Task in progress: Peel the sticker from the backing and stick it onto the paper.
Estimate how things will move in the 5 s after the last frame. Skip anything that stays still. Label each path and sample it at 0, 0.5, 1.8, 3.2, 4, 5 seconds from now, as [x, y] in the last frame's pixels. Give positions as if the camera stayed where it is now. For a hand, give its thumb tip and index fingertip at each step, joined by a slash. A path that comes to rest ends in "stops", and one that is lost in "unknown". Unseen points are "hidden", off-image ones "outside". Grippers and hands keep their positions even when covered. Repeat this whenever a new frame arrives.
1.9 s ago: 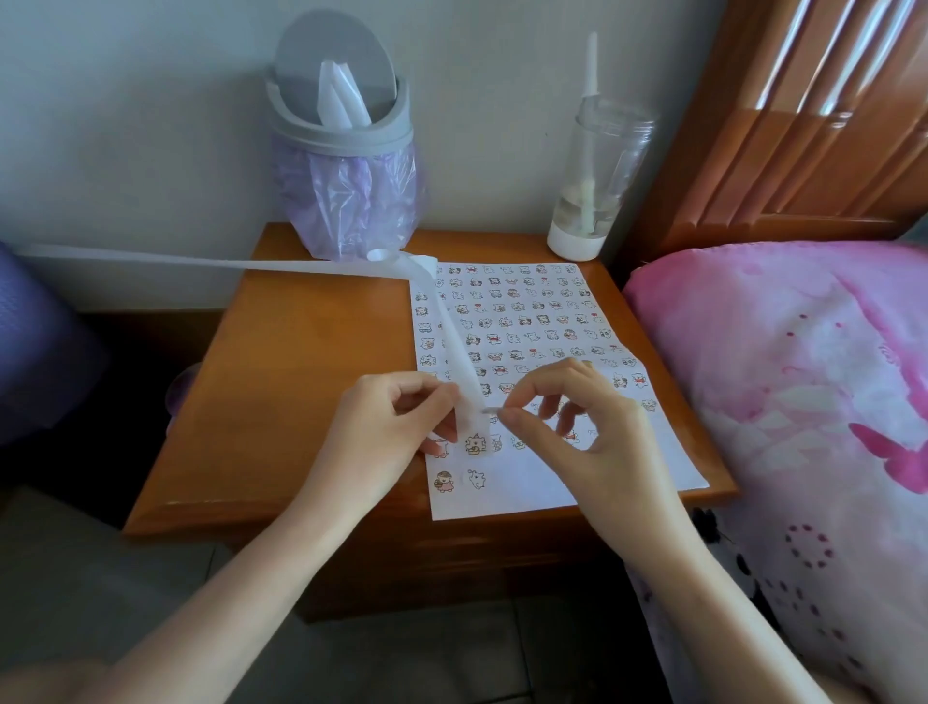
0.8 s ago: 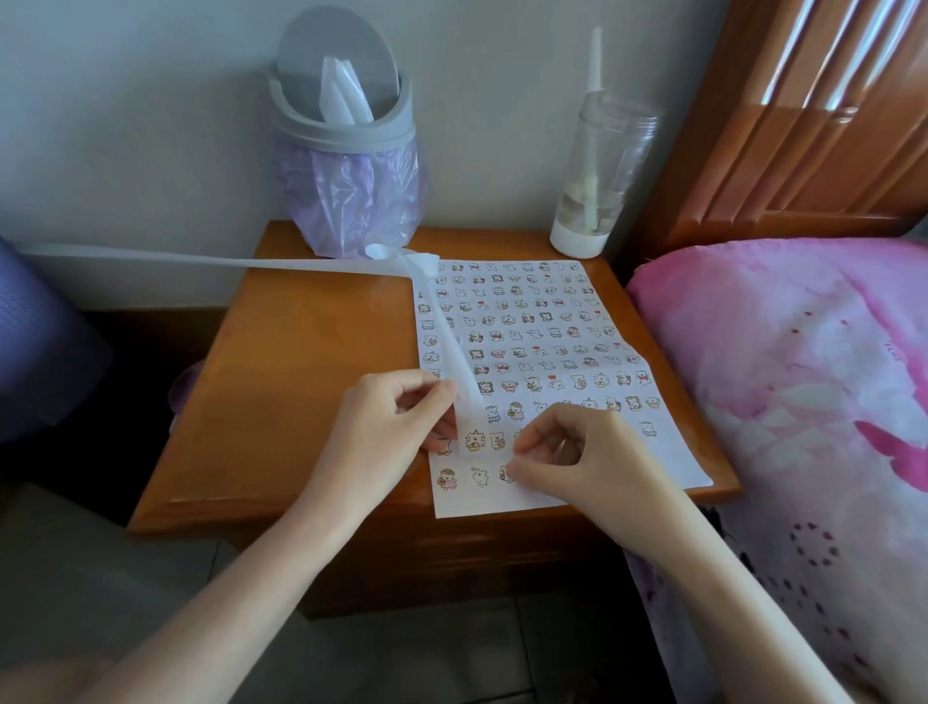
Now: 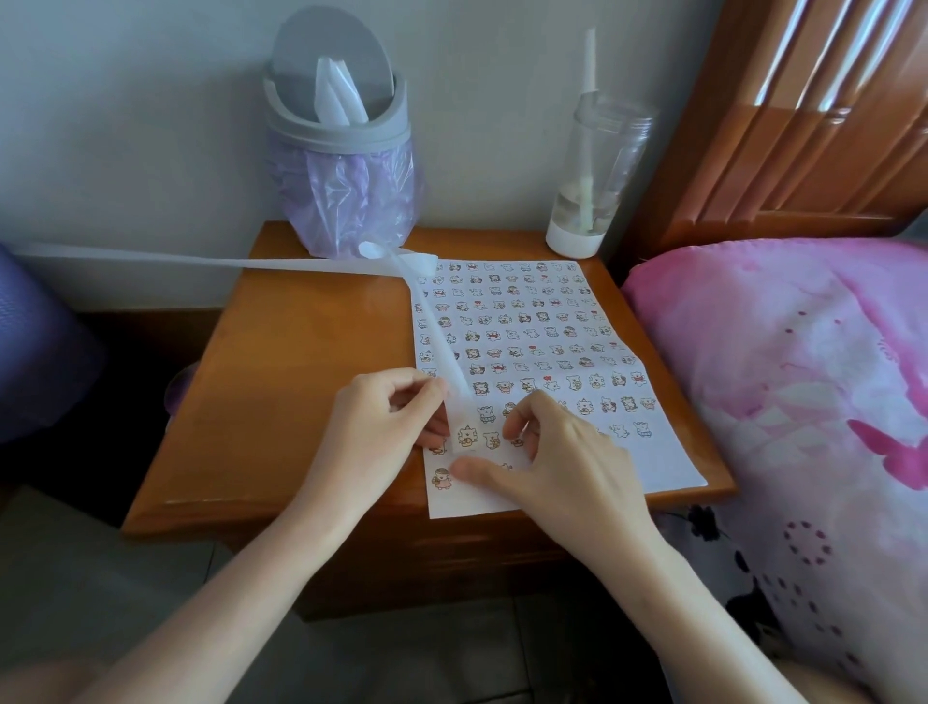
small cartoon sticker: [467, 434] [475, 429] [506, 416] [534, 468] hidden hidden
left hand: [443, 378]/[456, 391] [447, 369]/[463, 389] [481, 391]/[486, 418] [474, 397]/[481, 421] stops
right hand: [448, 454]/[505, 429] [488, 418]/[491, 403] [513, 406]/[515, 409] [531, 453]/[538, 457] [494, 441]/[542, 420] [511, 447]/[543, 416]

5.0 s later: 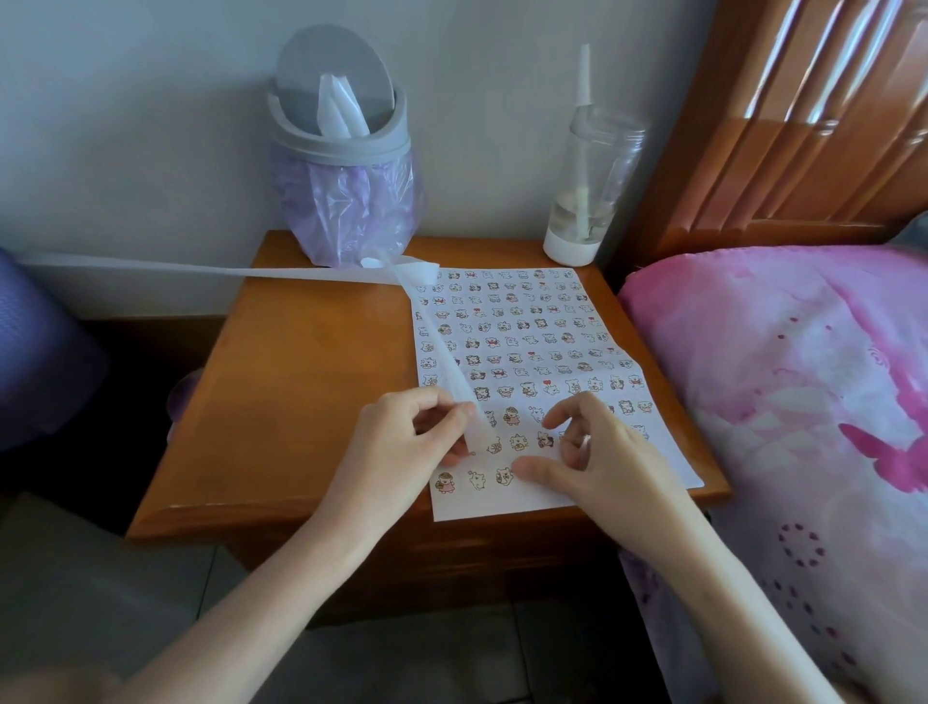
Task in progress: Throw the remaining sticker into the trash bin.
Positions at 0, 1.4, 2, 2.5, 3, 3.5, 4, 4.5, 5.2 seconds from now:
long white sticker backing strip: [392, 273] [396, 373] [424, 403] [426, 307] [447, 349] [474, 355] [460, 328] [465, 387] [439, 309]
left hand: [474, 404]/[478, 428] [367, 360]/[368, 357] [478, 304]/[463, 284] [376, 333]/[385, 307] [486, 309]/[504, 297] [459, 371]/[450, 335] [417, 341]/[428, 335] [480, 275]/[504, 311] [441, 298]/[443, 266]
right hand: [509, 451]/[540, 421] [554, 346]/[534, 330] [473, 321]/[459, 291] [580, 283]/[569, 278] [480, 297]/[464, 282] [552, 295]/[531, 279] [526, 324]/[486, 314] [459, 294]/[442, 307] [426, 339]/[445, 285]

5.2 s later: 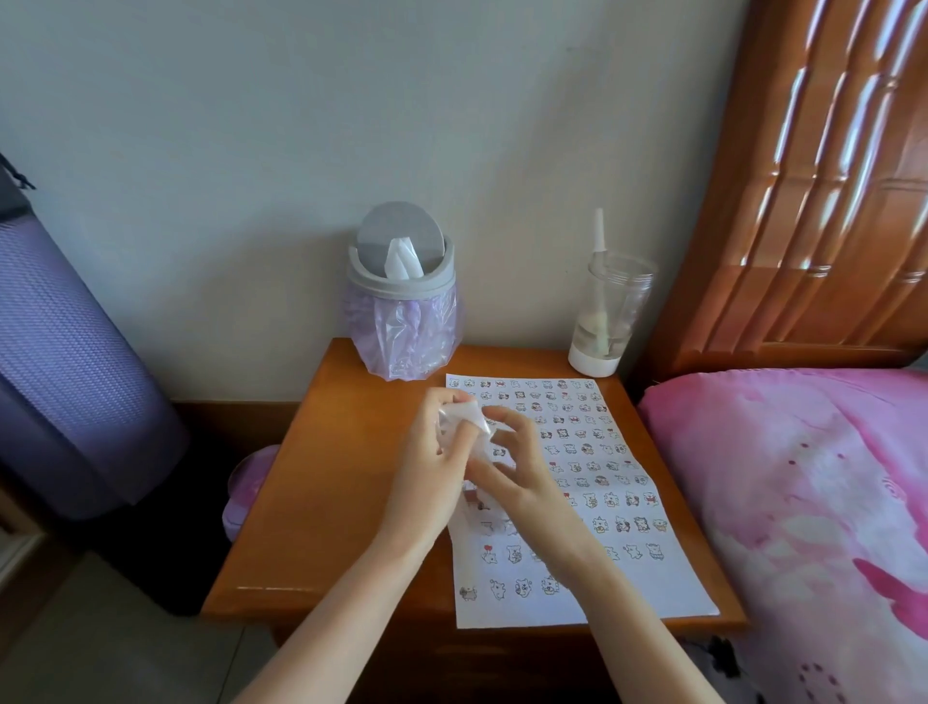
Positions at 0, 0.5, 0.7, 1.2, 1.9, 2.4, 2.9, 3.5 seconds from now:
long white sticker backing strip: [470, 428] [465, 442] [471, 438] [465, 427] [399, 247] [389, 266] hidden hidden
left hand: [472, 418]/[475, 392] [451, 415]/[474, 400] [463, 423]/[474, 402] [471, 420]/[466, 392] [412, 257]/[407, 222] [394, 270]/[385, 268] [389, 272]/[383, 282] [393, 264]/[389, 285]
right hand: [458, 454]/[476, 408] [481, 467]/[467, 415] [491, 444]/[489, 422] [481, 419]/[457, 408] [421, 245]/[416, 225] [403, 255]/[392, 257] [408, 262]/[399, 272] [413, 275]/[428, 302]

